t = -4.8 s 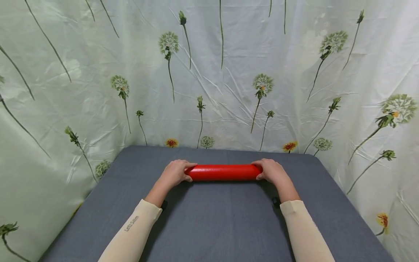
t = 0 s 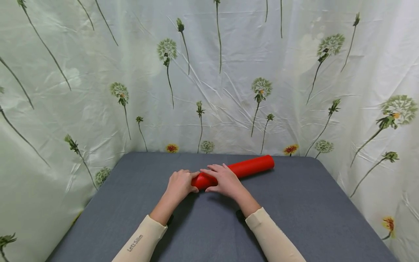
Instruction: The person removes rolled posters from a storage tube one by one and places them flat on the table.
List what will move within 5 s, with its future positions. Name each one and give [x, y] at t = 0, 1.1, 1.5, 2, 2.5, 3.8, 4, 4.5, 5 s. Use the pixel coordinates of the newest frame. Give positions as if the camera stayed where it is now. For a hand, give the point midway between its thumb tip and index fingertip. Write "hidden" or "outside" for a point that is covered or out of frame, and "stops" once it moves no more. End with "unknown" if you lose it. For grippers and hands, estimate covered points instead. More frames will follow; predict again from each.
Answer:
left hand: [197, 183] [195, 180] [178, 179] [183, 186] [182, 188] [176, 194] [177, 194] stops

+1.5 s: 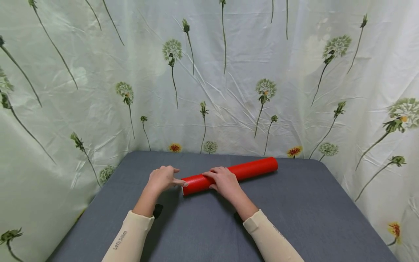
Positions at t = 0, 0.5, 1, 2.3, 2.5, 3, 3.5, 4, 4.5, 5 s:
red storage tube: [231, 175] [232, 175] [232, 175] [232, 176] [232, 176] [234, 175] [238, 174] [240, 173] [242, 173] [244, 172]
left hand: [181, 179] [185, 186] [185, 187] [179, 193] [179, 193] [178, 194] [176, 191] [175, 191] [173, 191] [171, 190]
right hand: [204, 181] [204, 181] [204, 181] [205, 182] [206, 182] [208, 182] [212, 180] [215, 179] [217, 178] [219, 178]

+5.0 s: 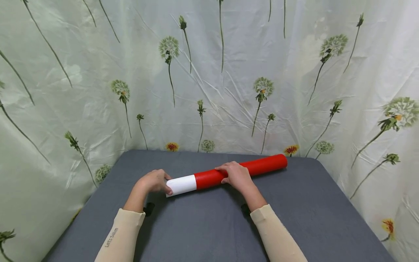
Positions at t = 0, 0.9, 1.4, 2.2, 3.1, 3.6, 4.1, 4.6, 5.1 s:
red storage tube: [242, 171] [244, 171] [245, 170] [245, 170] [246, 170] [248, 170] [250, 170] [251, 170] [253, 170]
left hand: [169, 189] [166, 190] [165, 190] [161, 192] [157, 192] [155, 193] stops
right hand: [216, 176] [219, 176] [220, 176] [220, 176] [222, 176] [223, 175] [225, 176] stops

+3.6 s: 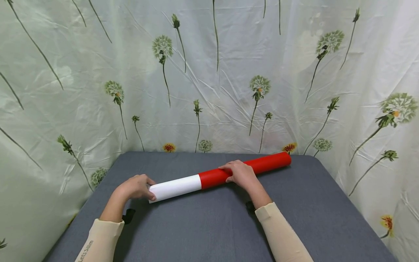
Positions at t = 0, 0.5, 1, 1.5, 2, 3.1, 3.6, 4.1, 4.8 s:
red storage tube: [245, 170] [248, 169] [249, 170] [251, 170] [252, 170] [255, 170] [256, 170] [257, 170] [260, 170]
left hand: [152, 195] [151, 196] [150, 195] [149, 195] [146, 196] [143, 197] [141, 197] stops
right hand: [221, 176] [222, 176] [224, 176] [225, 176] [227, 176] [230, 175] [231, 175] [233, 175] [235, 175]

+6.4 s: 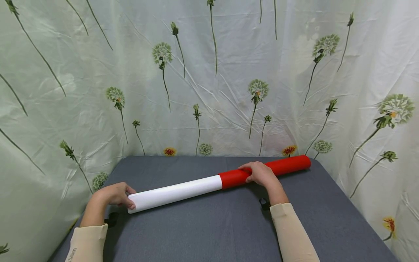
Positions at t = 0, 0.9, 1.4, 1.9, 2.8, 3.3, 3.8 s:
red storage tube: [266, 171] [268, 171] [269, 171] [271, 171] [272, 174] [271, 180] [271, 185]
rolled white poster: [175, 193] [173, 192] [172, 193] [171, 195] [182, 209] [185, 210] [186, 210]
left hand: [133, 204] [126, 203] [123, 204] [119, 204] [130, 200] [136, 197] [137, 196]

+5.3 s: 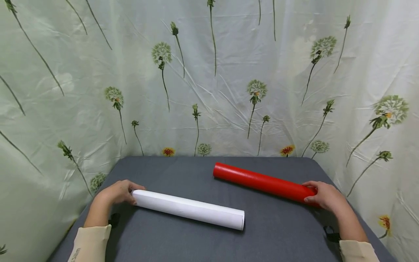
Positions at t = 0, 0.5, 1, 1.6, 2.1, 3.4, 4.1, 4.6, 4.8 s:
red storage tube: [269, 184] [257, 177] [245, 171] [230, 166] [221, 163] stops
rolled white poster: [187, 209] [190, 206] [193, 205] [205, 201] [212, 198] [209, 194] stops
left hand: [137, 198] [139, 198] [141, 198] [153, 199] [161, 200] [166, 199] [167, 198] [172, 187] [182, 186]
right hand: [304, 193] [291, 184] [277, 176] [262, 169] [253, 164] [236, 188] [236, 193] stops

